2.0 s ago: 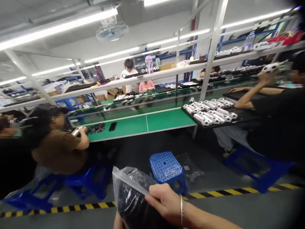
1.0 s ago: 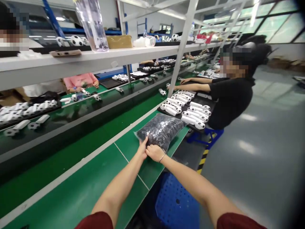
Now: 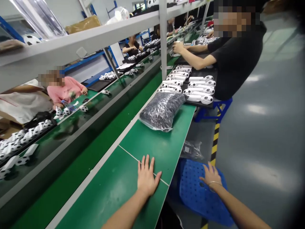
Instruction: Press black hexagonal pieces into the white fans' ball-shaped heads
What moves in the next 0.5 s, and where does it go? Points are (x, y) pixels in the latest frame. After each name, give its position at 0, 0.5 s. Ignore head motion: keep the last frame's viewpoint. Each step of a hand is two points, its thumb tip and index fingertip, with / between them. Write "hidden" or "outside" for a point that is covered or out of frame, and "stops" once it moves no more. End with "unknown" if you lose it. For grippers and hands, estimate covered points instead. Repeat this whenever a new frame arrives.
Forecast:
right hand: (203, 178)/(203, 167) (198, 200)/(203, 181)

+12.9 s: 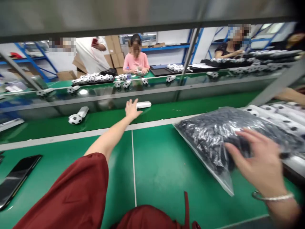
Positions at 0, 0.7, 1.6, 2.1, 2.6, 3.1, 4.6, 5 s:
clear plastic bag of black pieces: hidden (238, 140) (242, 145) (240, 144) (233, 142) (233, 142) (209, 154) (209, 154)
white fan with ball-shaped head: (141, 106) (125, 132) (117, 146) (117, 146) (117, 146) (117, 146) (118, 147) (128, 164)
left hand: (143, 113)/(137, 101) (123, 140)/(121, 130) (183, 139)/(184, 142) (186, 137)/(182, 142) (186, 139)/(178, 142) (180, 142)/(174, 142) (118, 164)/(118, 146) (115, 187)/(132, 162)

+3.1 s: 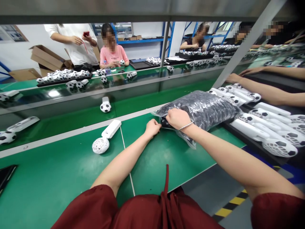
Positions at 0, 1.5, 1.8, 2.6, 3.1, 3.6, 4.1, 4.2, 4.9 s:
clear plastic bag of black pieces: (198, 113) (171, 131) stops
white fan with ball-shaped head: (106, 137) (108, 137) (119, 150) (114, 154) (115, 155) (116, 156) (115, 155) (116, 154) (113, 149)
black hexagonal piece: hidden hidden hidden hidden (136, 139) (127, 157) (125, 154) (125, 154) (117, 155)
left hand: (163, 124)/(158, 124) (110, 153)/(108, 136) (110, 171)/(123, 146) (121, 159)/(116, 151) (124, 160)/(118, 142) (126, 159)/(123, 141) (126, 157)/(123, 142) (126, 156)/(124, 142) (111, 153)/(123, 141)
right hand: (168, 114)/(170, 115) (156, 148)/(155, 146) (150, 145)/(149, 144) (144, 146)/(146, 146) (137, 140)/(136, 141) (129, 155)/(130, 156) (127, 155)/(128, 146) (127, 154)/(128, 146) (144, 136)/(144, 137)

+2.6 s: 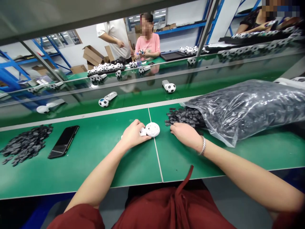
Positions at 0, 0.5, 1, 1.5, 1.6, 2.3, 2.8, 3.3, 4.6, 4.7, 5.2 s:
black hexagonal piece: hidden (165, 123) (156, 135) (154, 133) (154, 133) (146, 133) (145, 136) hidden (147, 135) stops
black hexagonal piece: hidden hidden hidden hidden hidden hidden (162, 128) (160, 128) (161, 128) (160, 128) (157, 132)
left hand: (150, 137)/(145, 129) (152, 139)/(148, 122) (154, 138)/(153, 122) (154, 136)/(153, 123) (154, 136)/(153, 123) (141, 130)/(153, 123) (154, 140)/(154, 124) (155, 141)/(153, 124) (156, 140)/(151, 125) stops
right hand: (172, 131)/(173, 132) (167, 123)/(165, 125) (159, 134)/(159, 135) (156, 134)/(157, 127) (156, 133)/(157, 127) (173, 122)/(172, 124) (166, 127)/(162, 128) (163, 130)/(159, 128) (162, 128)/(160, 128) (162, 127)/(160, 125) (159, 132)/(159, 133)

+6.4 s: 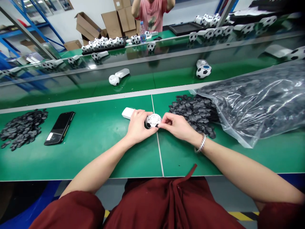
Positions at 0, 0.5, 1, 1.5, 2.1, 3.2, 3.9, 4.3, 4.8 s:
white fan with ball-shaped head: (143, 118) (148, 116) (151, 118) (151, 118) (151, 116) (148, 120) stops
soccer-pattern fan with blue spot: (118, 77) (118, 77) (118, 77) (118, 77) (118, 77) (150, 68) (83, 106) (61, 111) (61, 111)
black hexagonal piece: (157, 125) (152, 129) (147, 132) (148, 132) hidden hidden hidden hidden hidden
black hexagonal piece: hidden (173, 118) (169, 116) (156, 131) (156, 130) (149, 134) (150, 134) (151, 134) (148, 134)
left hand: (157, 129)/(153, 115) (156, 132)/(156, 116) (154, 135)/(158, 120) (157, 134)/(158, 120) (157, 132)/(157, 120) (150, 138)/(152, 122) unknown
right hand: (159, 126)/(162, 126) (175, 118)/(175, 118) (171, 119)/(167, 120) (158, 130)/(159, 131) (157, 130)/(159, 130) (162, 73)/(164, 65) (101, 103)/(110, 107) (118, 101)/(119, 97) (175, 110)/(174, 111)

